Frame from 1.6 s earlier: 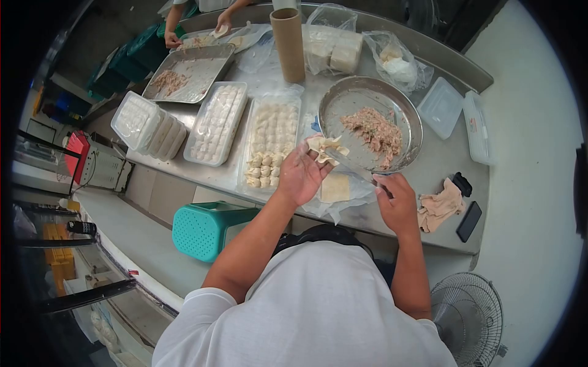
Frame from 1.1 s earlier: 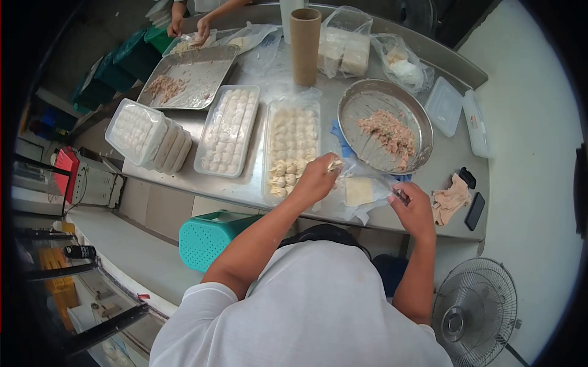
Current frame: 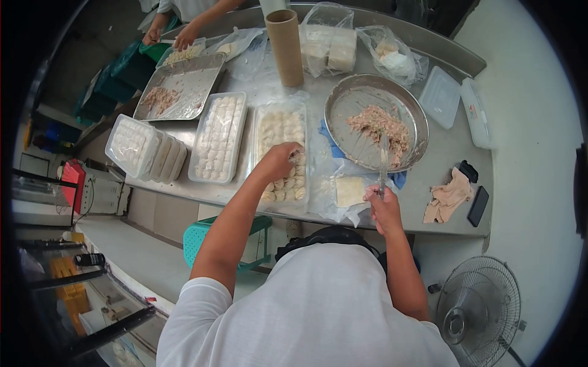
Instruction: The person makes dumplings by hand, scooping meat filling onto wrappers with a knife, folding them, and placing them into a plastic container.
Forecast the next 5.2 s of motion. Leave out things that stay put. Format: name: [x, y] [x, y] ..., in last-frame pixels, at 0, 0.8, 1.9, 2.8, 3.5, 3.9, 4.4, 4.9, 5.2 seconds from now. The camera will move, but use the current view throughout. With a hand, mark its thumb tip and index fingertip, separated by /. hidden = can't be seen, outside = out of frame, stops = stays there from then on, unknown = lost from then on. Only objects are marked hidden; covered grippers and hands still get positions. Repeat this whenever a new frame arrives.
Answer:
metal table knife: [383, 165] [400, 172] [399, 167] hidden hidden [309, 169] [351, 173] [401, 178] [405, 176]
thin stack of dumpling wrappers: [350, 191] [350, 191] [350, 191] hidden hidden hidden [354, 191] [377, 191] [378, 197]
thick block of dumpling wrappers: [316, 55] [316, 55] [320, 58] [338, 202] [335, 208] [333, 216] [335, 214] [350, 209] [358, 187]
clear plastic wrapping film: hidden hidden hidden [338, 202] [335, 207] [333, 215] [335, 213] [351, 210] [357, 190]
left hand: [292, 161]/[300, 150] [325, 35]/[328, 29] [331, 64]/[327, 46] [322, 201]/[322, 190] [316, 203]/[324, 195] [314, 213]/[321, 205] [318, 206]/[324, 201] [338, 191]/[349, 191] [352, 201]/[345, 175]
right hand: [368, 189]/[368, 187] [388, 180]/[386, 185] [384, 181]/[384, 185] [357, 199]/[358, 189] [324, 197]/[321, 194] [327, 193]/[326, 187] [361, 187]/[359, 181] [384, 190]/[383, 189] [387, 188]/[387, 189]

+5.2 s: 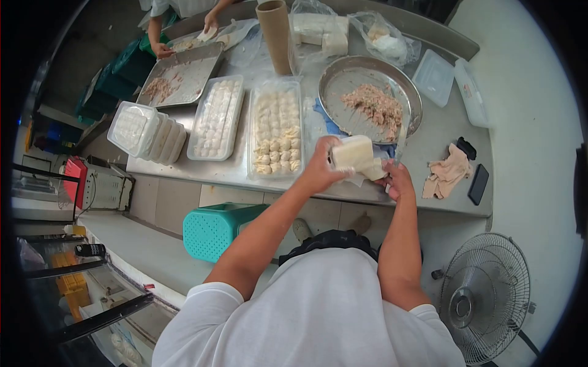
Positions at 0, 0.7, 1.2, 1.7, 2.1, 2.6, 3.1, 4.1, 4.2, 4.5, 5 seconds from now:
metal table knife: [401, 147] [399, 137] [411, 154] [402, 155] [395, 155] [408, 161] [412, 135] [402, 133] [394, 124] [396, 131] [378, 148]
thin stack of dumpling wrappers: [374, 169] [382, 169] [384, 179] [378, 165] [389, 163] [395, 172] [399, 169] [393, 167] [390, 154] [359, 159] [354, 166]
thick block of dumpling wrappers: [352, 154] [355, 166] stops
clear plastic wrapping film: [351, 158] [354, 162] [351, 153] [355, 152] [364, 160] [367, 157] [356, 152] [353, 149] [351, 159] [349, 171] [347, 173]
left hand: [347, 170]/[338, 144] [352, 176]/[349, 153] [342, 136]/[338, 133] [335, 151]/[336, 141] [349, 163]/[349, 148] [347, 156]/[351, 147] [346, 155]/[348, 148] [351, 167]/[352, 156] [353, 172]/[355, 162] [359, 200]/[363, 192] [347, 207]/[349, 201]
right hand: [383, 159]/[383, 161] [389, 163]/[388, 160] [390, 175]/[393, 177] [371, 168]/[376, 161] [389, 159]/[392, 160] [402, 166]/[401, 168] [403, 162]/[399, 159] [397, 158]/[393, 157] [392, 154]/[389, 152] [376, 155]/[372, 153] [375, 168]/[377, 165]

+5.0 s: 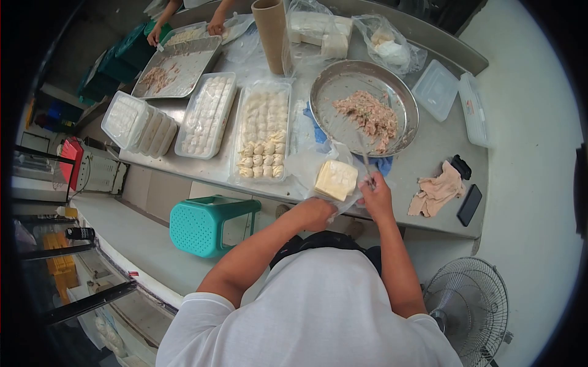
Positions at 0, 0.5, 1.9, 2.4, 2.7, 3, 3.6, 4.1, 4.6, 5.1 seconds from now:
metal table knife: [366, 161] [366, 173] [369, 174] [376, 161] [380, 180] [381, 173] [395, 139] [397, 143] [383, 138] [363, 151]
clear plastic wrapping film: [329, 183] [336, 191] [342, 189] [340, 192] [336, 186] [339, 186] [334, 184] stops
dumpling in a pale wrapper: hidden hidden hidden hidden hidden hidden [343, 169] [341, 165] [314, 151] [330, 130]
left hand: [327, 218]/[330, 212] [328, 196]/[347, 172] [340, 171]/[337, 151] [334, 200]/[343, 169] [332, 197]/[330, 160] [333, 198]/[332, 163] [336, 183]/[342, 171] [335, 177]/[337, 167] [302, 138]/[312, 132] [317, 115]/[332, 114]
right hand: [360, 181]/[363, 177] [355, 195]/[354, 193] [366, 196]/[361, 193] [365, 184]/[360, 179] [358, 185]/[362, 174] [356, 195]/[357, 190] [407, 149]/[404, 144] [416, 143]/[413, 145] [397, 143]/[397, 139] [391, 170]/[384, 158]

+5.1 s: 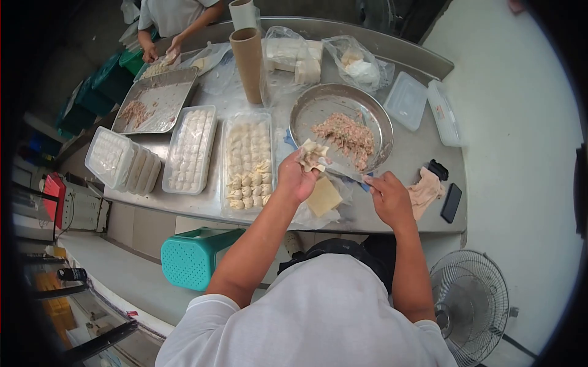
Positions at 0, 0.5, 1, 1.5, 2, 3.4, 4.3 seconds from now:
metal table knife: [347, 172] [375, 147] [347, 159] [350, 155] [355, 155] [359, 158] [353, 161]
dumpling in a pale wrapper: [313, 156] [311, 146] [312, 149] [318, 148] [316, 144] [305, 167] [250, 166]
left hand: [300, 144]/[314, 140] [294, 136]/[307, 129] [299, 139]/[313, 133] [304, 136]/[318, 133] [300, 134]/[312, 129] [313, 161]/[314, 165] [252, 170]/[254, 159]
right hand: [375, 187]/[367, 176] [379, 164]/[371, 150] [370, 175]/[364, 165] [376, 172]/[369, 161] [378, 174]/[372, 165] [355, 183]/[359, 184] [343, 188]/[340, 186]

